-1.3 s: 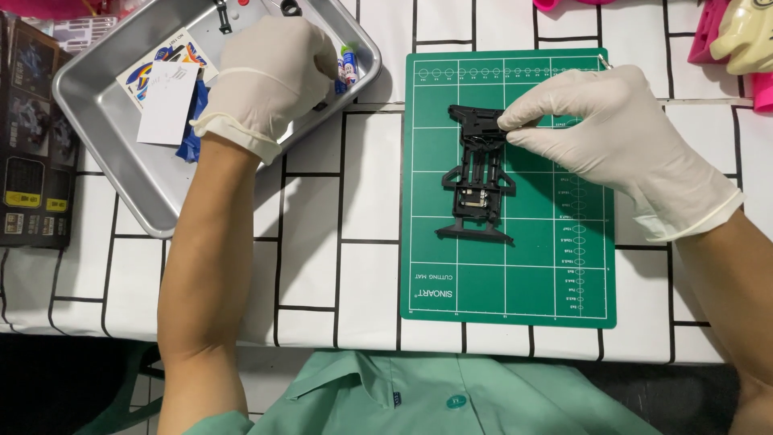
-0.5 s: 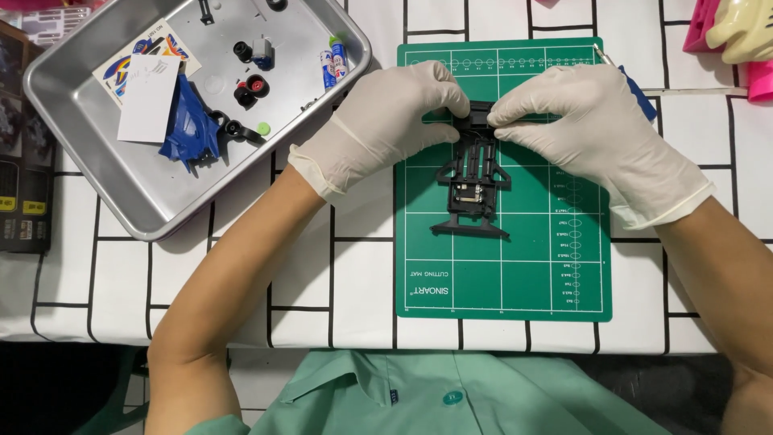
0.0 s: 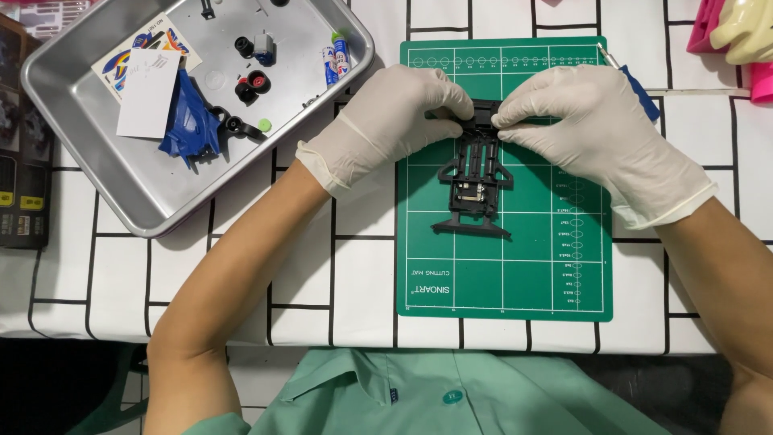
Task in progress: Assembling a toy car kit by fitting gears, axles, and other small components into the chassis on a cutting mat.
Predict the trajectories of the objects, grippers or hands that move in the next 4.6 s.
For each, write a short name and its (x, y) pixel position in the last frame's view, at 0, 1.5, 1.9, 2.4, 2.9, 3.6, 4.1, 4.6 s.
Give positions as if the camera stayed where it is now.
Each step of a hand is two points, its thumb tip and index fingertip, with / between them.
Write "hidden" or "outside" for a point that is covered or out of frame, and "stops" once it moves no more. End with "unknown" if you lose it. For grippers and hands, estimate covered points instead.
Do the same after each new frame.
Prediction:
left hand: (461, 131)/(471, 116) (454, 131)/(463, 122) (461, 121)/(464, 116) (457, 130)/(463, 118) (464, 130)/(478, 77) (465, 132)/(483, 99) stops
right hand: (499, 132)/(497, 120) (499, 127)/(497, 127) (497, 128)/(492, 129) (514, 127)/(497, 125) (492, 147)/(487, 88) (493, 131)/(475, 99) stops

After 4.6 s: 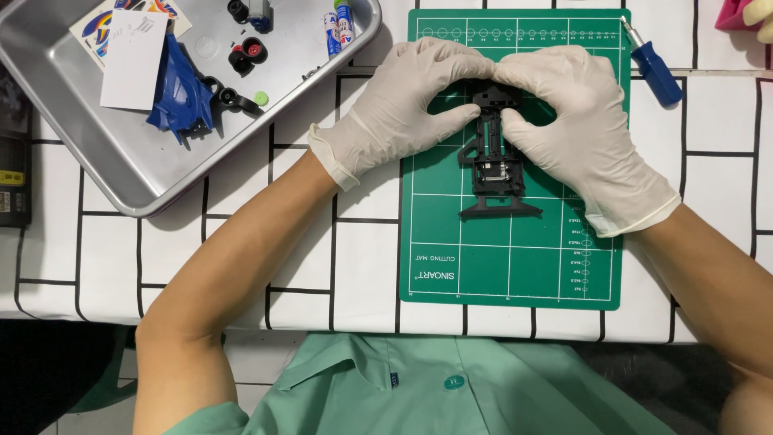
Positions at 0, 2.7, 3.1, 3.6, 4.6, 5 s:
small silver motor with blue end cap: (258, 12) hidden (489, 64) (514, 91) stops
right hand: (512, 107)/(493, 77) (560, 54)/(547, 25) (498, 106)/(534, 40) (508, 86)/(520, 67) (518, 80)/(526, 75) (520, 81)/(520, 73)

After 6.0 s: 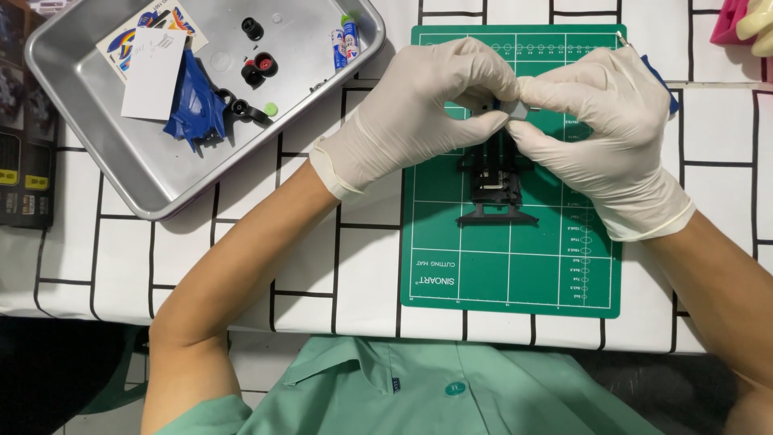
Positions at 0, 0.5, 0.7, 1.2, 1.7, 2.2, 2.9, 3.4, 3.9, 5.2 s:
small silver motor with blue end cap: (512, 108) (515, 105) (519, 99) (529, 96) (526, 101) (528, 101) (541, 89) (561, 89) (569, 104) (525, 126)
left hand: (500, 112)/(511, 103) (510, 110)/(516, 98) (506, 110)/(526, 83) (517, 110)/(522, 77) (510, 111)/(518, 87) (513, 110)/(519, 88) (529, 114)/(534, 71) (464, 42)/(470, 21) outside (482, 135)/(484, 118)
right hand: (515, 95)/(516, 89) (519, 91)/(519, 89) (523, 88)/(525, 81) (532, 82)/(530, 85) (524, 89)/(533, 78) (526, 88)/(532, 79) (523, 94)/(546, 62) (545, 100)/(561, 62) (557, 116)/(563, 80) (518, 138)/(515, 104)

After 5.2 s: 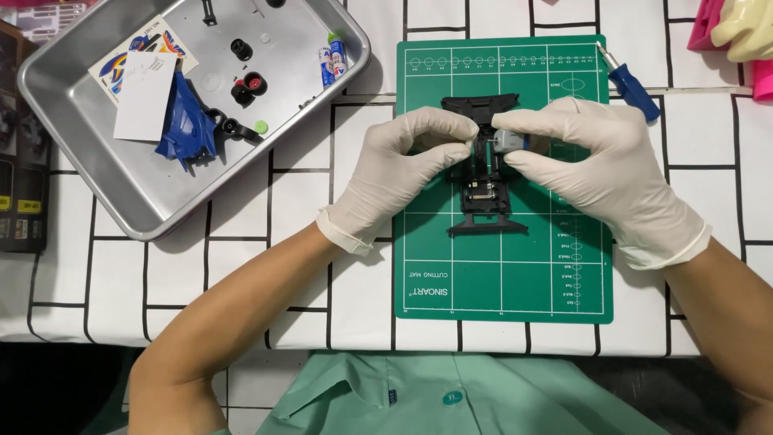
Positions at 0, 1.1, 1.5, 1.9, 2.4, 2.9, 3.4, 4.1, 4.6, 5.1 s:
small silver motor with blue end cap: (511, 141) (499, 150) (497, 164) (496, 172) (491, 179) (485, 182) (481, 185) (480, 186) (498, 166) (496, 171)
tiny white pinion gear: (471, 145) (471, 157) (472, 172) (472, 182) (469, 188) (464, 189) (463, 192) (462, 192) (475, 170) (478, 175)
left hand: (469, 151)/(470, 134) (471, 163)/(470, 143) (474, 179)/(471, 161) (476, 188)/(470, 172) (474, 194)/(466, 177) (471, 194)/(464, 180) (470, 197)/(462, 182) (471, 197)/(463, 184) (472, 183)/(467, 152) (475, 181)/(469, 160)
right hand: (505, 152)/(500, 120) (497, 157)/(493, 128) (492, 181)/(489, 146) (492, 187)/(486, 154) (491, 170)/(477, 153) (496, 160)/(474, 155) (496, 163)/(470, 156) (483, 170)/(466, 157) (489, 173)/(487, 140) (490, 183)/(480, 156)

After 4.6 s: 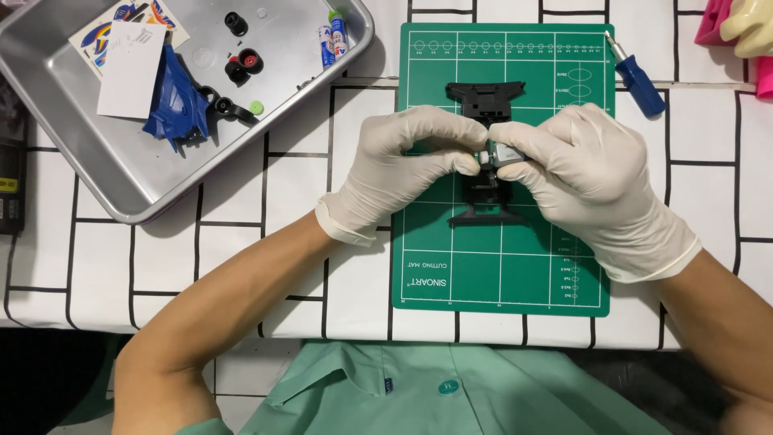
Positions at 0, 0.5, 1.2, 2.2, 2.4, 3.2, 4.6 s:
left hand: (481, 171)/(476, 137) (483, 169)/(480, 145) (484, 170)/(480, 135) (487, 169)/(482, 139) (487, 163)/(481, 134) (487, 164)/(484, 138) (493, 159)/(495, 99)
right hand: (498, 160)/(496, 127) (499, 171)/(489, 143) (494, 174)/(495, 136) (502, 157)/(500, 127) (497, 164)/(504, 125) (502, 156)/(504, 125) (503, 145)/(517, 106)

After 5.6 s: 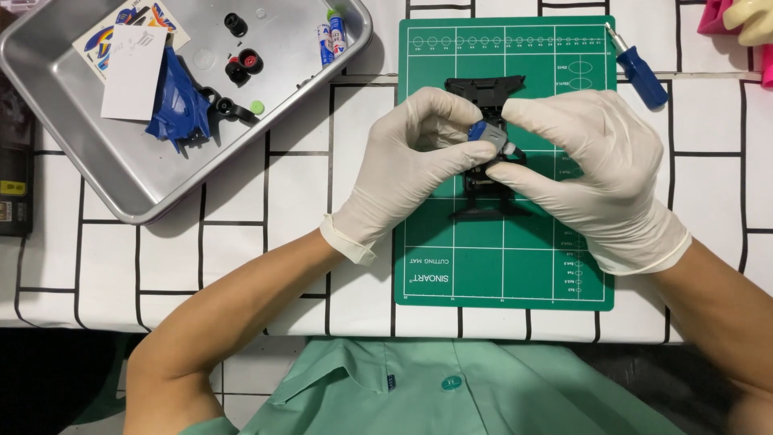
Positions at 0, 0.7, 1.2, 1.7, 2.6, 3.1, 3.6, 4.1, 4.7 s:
small silver motor with blue end cap: (488, 135) (493, 138) (485, 170) (487, 177) (482, 179) (481, 178) (480, 179) (481, 179) (483, 174)
left hand: (492, 149)/(475, 124) (491, 154)/(474, 138) (479, 169)/(483, 151) (482, 176)/(486, 164) (484, 173)/(476, 164) (482, 171)/(476, 163) (482, 170)/(476, 166) (483, 169)/(474, 163) (479, 173)/(481, 160)
right hand: (480, 154)/(513, 110) (495, 131)/(502, 131) (484, 169)/(487, 168) (483, 176)/(487, 179) (489, 166)/(484, 181) (491, 161)/(494, 181) (486, 168)/(493, 183) (483, 164)/(503, 182) (484, 172)/(482, 175)

